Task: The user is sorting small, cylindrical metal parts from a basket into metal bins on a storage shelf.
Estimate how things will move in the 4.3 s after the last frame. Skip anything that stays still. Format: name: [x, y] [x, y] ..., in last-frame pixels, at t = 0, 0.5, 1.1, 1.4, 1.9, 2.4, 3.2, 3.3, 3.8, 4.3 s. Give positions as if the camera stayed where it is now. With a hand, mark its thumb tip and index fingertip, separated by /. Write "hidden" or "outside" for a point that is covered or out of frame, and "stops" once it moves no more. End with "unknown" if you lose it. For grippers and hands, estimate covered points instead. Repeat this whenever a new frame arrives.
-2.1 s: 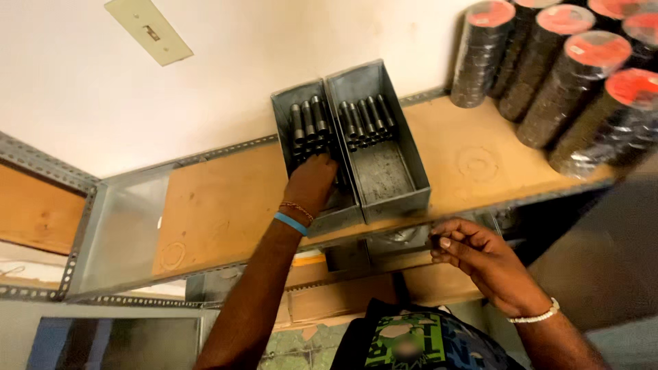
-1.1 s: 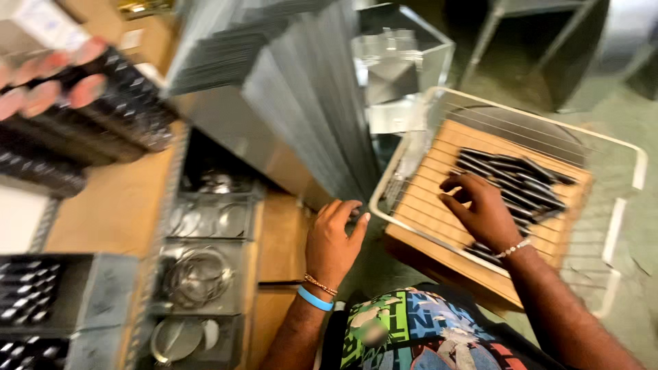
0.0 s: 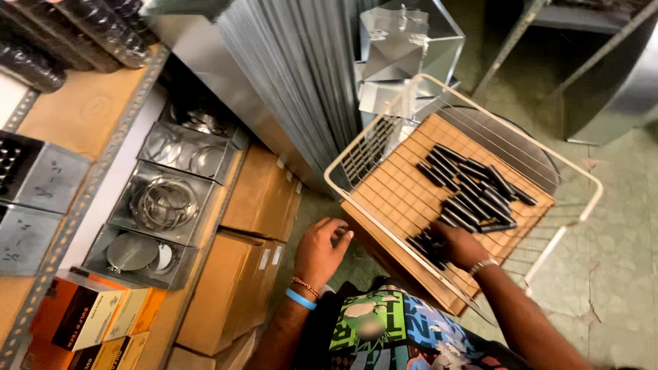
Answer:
black threaded metal pipe nipple: hidden [305, 193] [136, 180] outside hidden hidden hidden hidden hidden hidden
left hand: [351, 236]/[347, 229] [292, 202]/[296, 192] [131, 181]/[94, 171] outside outside [71, 125]/[59, 117] [336, 178]/[336, 160] [346, 182]/[348, 163] [349, 198]/[348, 179] [321, 193]/[318, 176]
right hand: [437, 252]/[430, 232] [313, 199]/[318, 185] [186, 205]/[180, 181] [134, 168]/[125, 155] [150, 147]/[142, 137] [284, 120]/[287, 109] [437, 245]/[428, 231] [432, 247]/[424, 235] [430, 250]/[415, 235] [439, 252]/[425, 238]

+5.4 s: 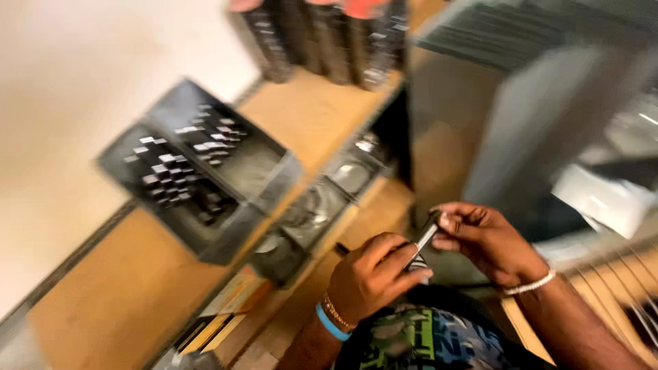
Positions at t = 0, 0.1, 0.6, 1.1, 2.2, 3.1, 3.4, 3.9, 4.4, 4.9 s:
black threaded metal pipe nipple: [425, 236] [394, 213] [209, 123] [223, 126] hidden hidden hidden hidden hidden hidden
black threaded metal pipe nipple: hidden hidden hidden hidden hidden hidden outside [524, 305] [347, 235] [215, 136]
left hand: [431, 271]/[413, 249] [398, 245]/[388, 225] [205, 128]/[206, 134] [227, 146]/[217, 128] [562, 297]/[567, 284] outside/[610, 361] [599, 369]/[600, 348] [515, 349]/[531, 322] [362, 270]/[358, 250] [224, 148]/[220, 133]
right hand: [443, 223]/[434, 214] [412, 204]/[401, 194] [349, 161]/[336, 163] [352, 162]/[344, 164] outside outside/[588, 363] outside [540, 282]/[526, 269] [384, 220]/[369, 195] [338, 149]/[328, 145]

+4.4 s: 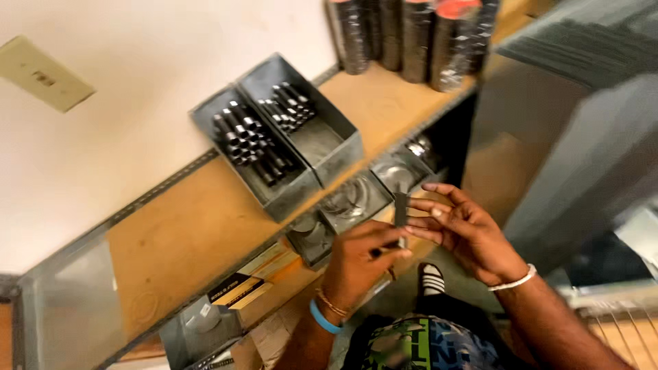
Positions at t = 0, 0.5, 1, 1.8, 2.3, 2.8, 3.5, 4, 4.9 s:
black threaded metal pipe nipple: [401, 218] [287, 115] hidden hidden hidden hidden hidden hidden hidden
black threaded metal pipe nipple: hidden hidden hidden hidden hidden hidden outside [491, 285] [284, 103]
left hand: [409, 253]/[409, 232] [293, 127]/[292, 114] [277, 127]/[277, 121] [494, 225]/[486, 208] [607, 341]/[621, 322] outside/[631, 360] outside/[644, 369] [492, 338]/[506, 316] [305, 113]/[296, 100]
right hand: [436, 213]/[424, 190] [402, 142]/[392, 137] [407, 124]/[402, 121] [590, 241]/[594, 225] outside outside outside [503, 272]/[502, 253] [404, 152]/[395, 146]

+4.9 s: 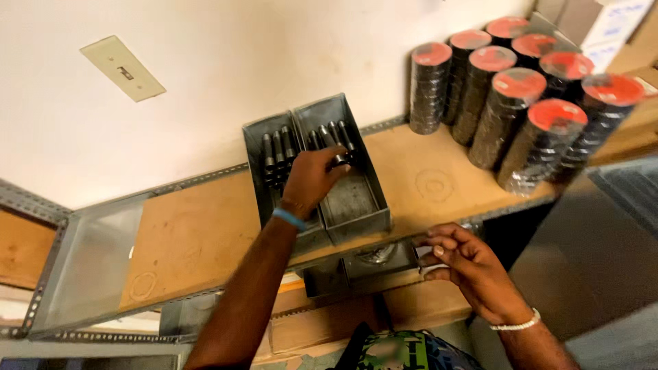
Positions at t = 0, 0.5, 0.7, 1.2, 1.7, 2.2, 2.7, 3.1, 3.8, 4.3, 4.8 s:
black threaded metal pipe nipple: hidden hidden hidden hidden hidden hidden hidden outside [364, 357] [346, 147] hidden
left hand: [349, 166]/[346, 148] [313, 155]/[317, 158] [315, 152]/[318, 159] [442, 279]/[446, 253] outside outside outside outside [389, 348]/[398, 320] [356, 159]/[356, 144] [347, 157]/[339, 121]
right hand: [435, 250]/[429, 237] [442, 239]/[434, 228] [445, 242]/[437, 231] [524, 327]/[531, 306] outside outside outside outside [444, 359]/[443, 329] [431, 255]/[420, 246] [446, 218]/[437, 215]

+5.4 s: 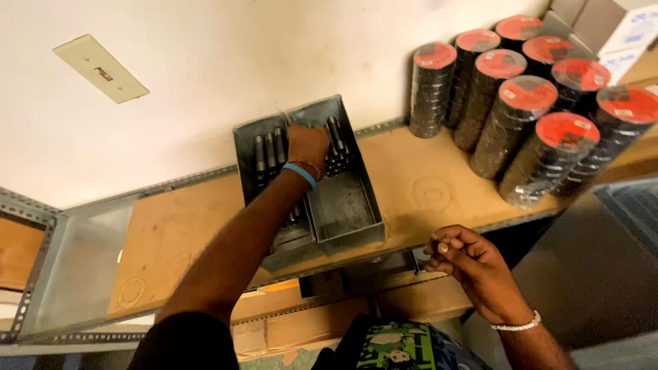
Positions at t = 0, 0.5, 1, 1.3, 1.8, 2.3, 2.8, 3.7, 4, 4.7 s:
black threaded metal pipe nipple: hidden hidden hidden hidden hidden outside outside [318, 191] [324, 147] hidden
left hand: [311, 149]/[317, 150] [409, 230]/[389, 206] outside outside outside outside outside [330, 217]/[334, 197] [325, 160]/[326, 148] [379, 216]/[370, 199]
right hand: [441, 246]/[434, 241] [493, 339]/[488, 321] outside outside outside outside outside [402, 270]/[395, 257] [432, 244]/[424, 238] [461, 264]/[458, 253]

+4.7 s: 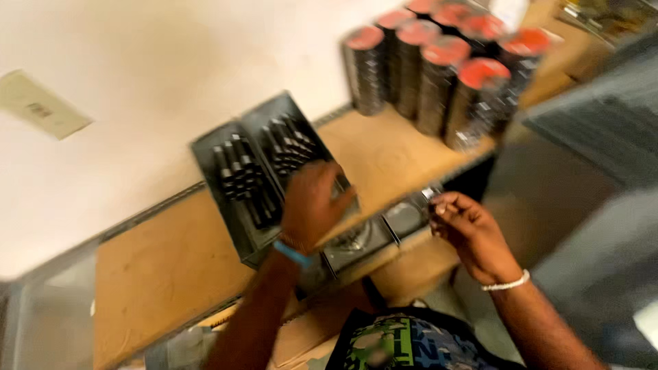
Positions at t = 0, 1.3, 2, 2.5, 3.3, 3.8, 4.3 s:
black threaded metal pipe nipple: hidden hidden outside outside [295, 168] hidden hidden
left hand: [356, 186]/[344, 173] outside outside outside [314, 184]/[310, 172] [279, 154]/[275, 139] [275, 157]/[275, 131]
right hand: [438, 210]/[433, 203] outside outside outside/[490, 365] [398, 254]/[391, 249] [404, 210]/[399, 210] [407, 205]/[402, 204]

